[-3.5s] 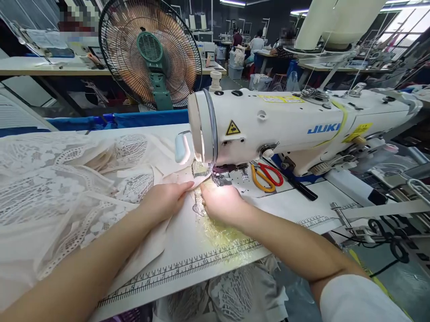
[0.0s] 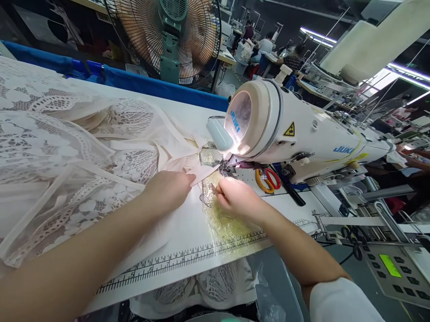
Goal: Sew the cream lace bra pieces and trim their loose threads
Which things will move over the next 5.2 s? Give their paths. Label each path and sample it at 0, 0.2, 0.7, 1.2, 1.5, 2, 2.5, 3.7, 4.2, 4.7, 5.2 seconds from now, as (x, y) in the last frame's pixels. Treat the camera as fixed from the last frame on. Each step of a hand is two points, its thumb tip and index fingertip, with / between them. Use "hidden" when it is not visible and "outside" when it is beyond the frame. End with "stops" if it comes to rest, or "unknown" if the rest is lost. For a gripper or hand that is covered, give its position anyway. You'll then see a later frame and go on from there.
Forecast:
cream lace bra piece: (111, 199) (109, 197) (111, 194) (113, 192) (114, 193) (111, 194) (109, 195) (118, 187) (122, 181) (120, 180) (120, 185)
red and orange handled scissors: (266, 177) (266, 177) (266, 177) (266, 177) (266, 177) (262, 184) (275, 211) (227, 187) stops
left hand: (186, 186)/(191, 181) (185, 185)/(191, 180) (185, 186)/(191, 179) (186, 184)/(194, 176) (191, 182)/(197, 181) (188, 184)/(194, 182) (191, 179)/(193, 182) (190, 170)/(188, 171) stops
right hand: (220, 195)/(222, 201) (220, 189)/(221, 195) (208, 179)/(208, 180) (236, 215)/(250, 212) (244, 210)/(251, 218) (265, 180)/(264, 181) (266, 214)/(275, 218) (226, 194)/(237, 192) stops

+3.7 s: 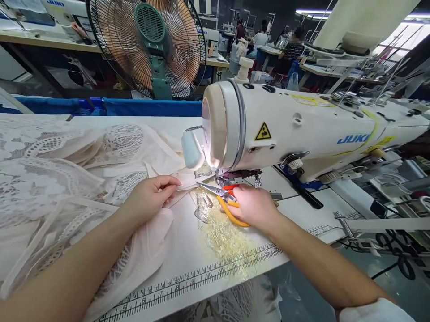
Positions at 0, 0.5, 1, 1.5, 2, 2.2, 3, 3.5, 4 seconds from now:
cream lace bra piece: (101, 219) (103, 213) (101, 212) (102, 217) (110, 222) (110, 222) (106, 230) (93, 232) (100, 228)
red and orange handled scissors: (227, 197) (228, 195) (226, 195) (229, 194) (242, 195) (243, 197) (235, 198) (226, 198) (248, 203)
left hand: (177, 188)/(178, 188) (177, 188)/(178, 189) (176, 188)/(176, 188) (177, 189)/(179, 191) (200, 185)/(199, 189) (199, 187)/(198, 189) (194, 181)/(192, 189) (194, 182)/(191, 188) (188, 208)/(186, 213)
right hand: (223, 207)/(237, 202) (226, 205)/(240, 200) (224, 207)/(238, 198) (226, 206)/(239, 202) (237, 203)/(249, 202) (237, 206)/(250, 205) (237, 208)/(247, 205) (229, 207)/(240, 204) (247, 211)/(256, 211)

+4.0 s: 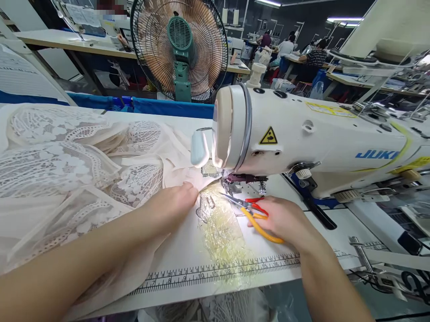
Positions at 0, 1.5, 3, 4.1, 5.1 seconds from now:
cream lace bra piece: (111, 207) (115, 250) (121, 254) (127, 248) (125, 246)
red and orange handled scissors: (250, 209) (281, 192) stops
left hand: (190, 203)/(187, 208) (202, 172)/(196, 188) (198, 167)/(194, 164) (195, 165)/(191, 170) (188, 167)/(189, 174)
right hand: (249, 217)/(259, 219) (201, 179)/(206, 176) (199, 179)/(206, 180) stops

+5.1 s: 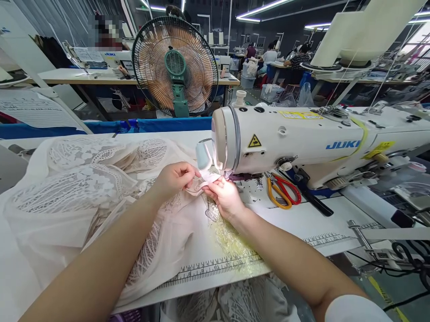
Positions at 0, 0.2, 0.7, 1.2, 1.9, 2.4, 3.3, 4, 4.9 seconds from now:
cream lace bra piece: (153, 241) (154, 242) (156, 240) (156, 228) (135, 250) (148, 247) (159, 201) (158, 195) (166, 204)
left hand: (195, 173)/(197, 179) (196, 176)/(197, 175) (206, 190)/(199, 183) (197, 160)/(197, 161) (87, 240)/(98, 233) (186, 282)/(196, 236) (205, 214)/(207, 215) (221, 189)/(215, 193) (226, 202)/(225, 194)
right hand: (204, 182)/(209, 181) (204, 182)/(210, 182) (205, 181)/(209, 182) (199, 198)/(201, 195) (179, 244)/(183, 228) (207, 295)/(201, 251) (219, 217)/(217, 213) outside/(215, 303) (234, 253)/(233, 228)

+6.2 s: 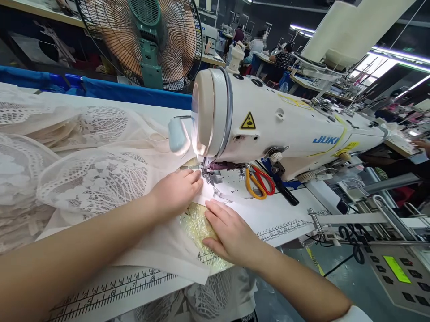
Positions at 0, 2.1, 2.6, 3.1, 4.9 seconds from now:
cream lace bra piece: (124, 188) (122, 164) (119, 166) (115, 167) (112, 170)
left hand: (195, 190)/(201, 184) (185, 174)/(187, 179) unknown
right hand: (202, 242)/(204, 215) (213, 225)/(211, 218) (253, 175)/(252, 172) (195, 210)/(194, 188) (181, 202)/(196, 187)

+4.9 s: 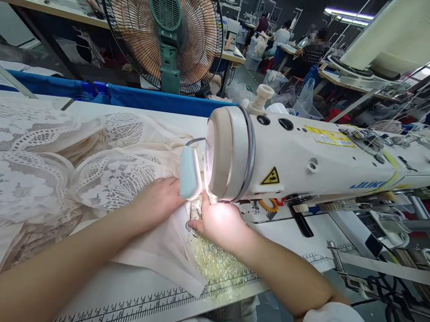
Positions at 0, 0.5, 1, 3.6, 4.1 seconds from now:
cream lace bra piece: (128, 188) (136, 192) (139, 215) (150, 232) (147, 220)
right hand: (190, 223)/(206, 205) (190, 224)/(206, 194) (197, 227)/(208, 198) (220, 225)/(214, 221) (200, 220)/(193, 205)

